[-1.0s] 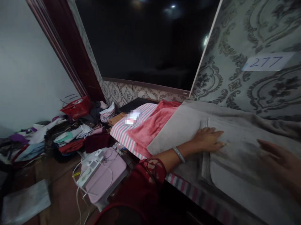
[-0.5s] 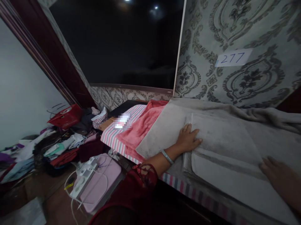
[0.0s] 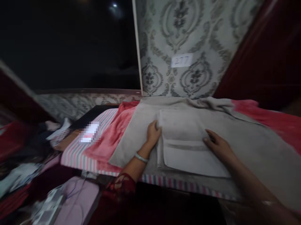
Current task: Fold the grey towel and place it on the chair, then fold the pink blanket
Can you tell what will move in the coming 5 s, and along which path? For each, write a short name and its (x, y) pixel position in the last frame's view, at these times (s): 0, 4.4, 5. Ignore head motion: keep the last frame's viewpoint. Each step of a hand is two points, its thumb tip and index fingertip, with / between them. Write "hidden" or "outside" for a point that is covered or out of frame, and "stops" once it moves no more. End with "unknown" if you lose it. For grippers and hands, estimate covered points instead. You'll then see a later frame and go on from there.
small folded grey towel: (186, 141) (265, 147) hidden
left hand: (160, 128)/(158, 121) outside unknown

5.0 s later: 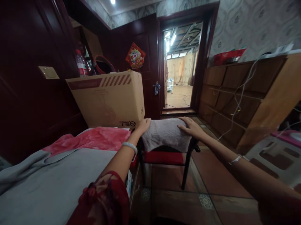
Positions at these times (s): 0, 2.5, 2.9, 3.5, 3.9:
large grey towel: (52, 184) (52, 184) (52, 184) (52, 184) outside
right hand: (178, 122)/(179, 114) (91, 208)/(79, 192) outside outside outside

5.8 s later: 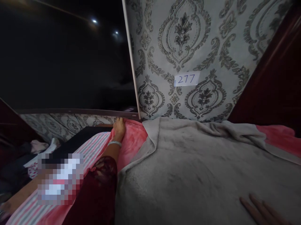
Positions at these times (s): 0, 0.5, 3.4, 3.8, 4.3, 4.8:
large grey towel: (200, 175) (200, 175) (201, 177) (205, 181) (220, 199) (227, 203)
pink fleece blanket: (132, 141) (129, 151) (99, 178) stops
left hand: (124, 121)/(125, 121) (140, 131)/(137, 131) (133, 134)/(132, 138) (134, 135)/(133, 137) (131, 135)/(132, 132) (147, 138)/(148, 136)

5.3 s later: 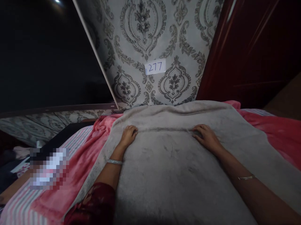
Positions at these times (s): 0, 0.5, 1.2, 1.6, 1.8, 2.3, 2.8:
large grey towel: (172, 159) (170, 158) (169, 155) (170, 155) (170, 155) (171, 155) (171, 152)
left hand: (136, 133)/(138, 131) (134, 128)/(135, 129) (130, 123)/(130, 126) (132, 124)/(130, 127) (132, 124)/(131, 127) (133, 127)/(131, 129) (137, 131)/(133, 128)
right hand: (193, 135)/(190, 132) (191, 133)/(189, 131) (190, 131)/(187, 131) (190, 132)/(186, 131) (189, 134)/(187, 131) (197, 131)/(196, 132) (223, 132)/(214, 126)

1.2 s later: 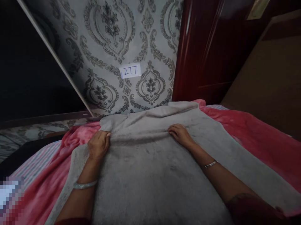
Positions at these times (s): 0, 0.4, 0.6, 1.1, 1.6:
left hand: (109, 133)/(109, 136) (111, 133)/(110, 137) (111, 133)/(110, 137) (113, 136)/(110, 139) (117, 140)/(113, 137)
right hand: (170, 132)/(167, 132) (170, 133)/(167, 132) (170, 135)/(168, 132) (176, 131)/(175, 132) (197, 129)/(189, 124)

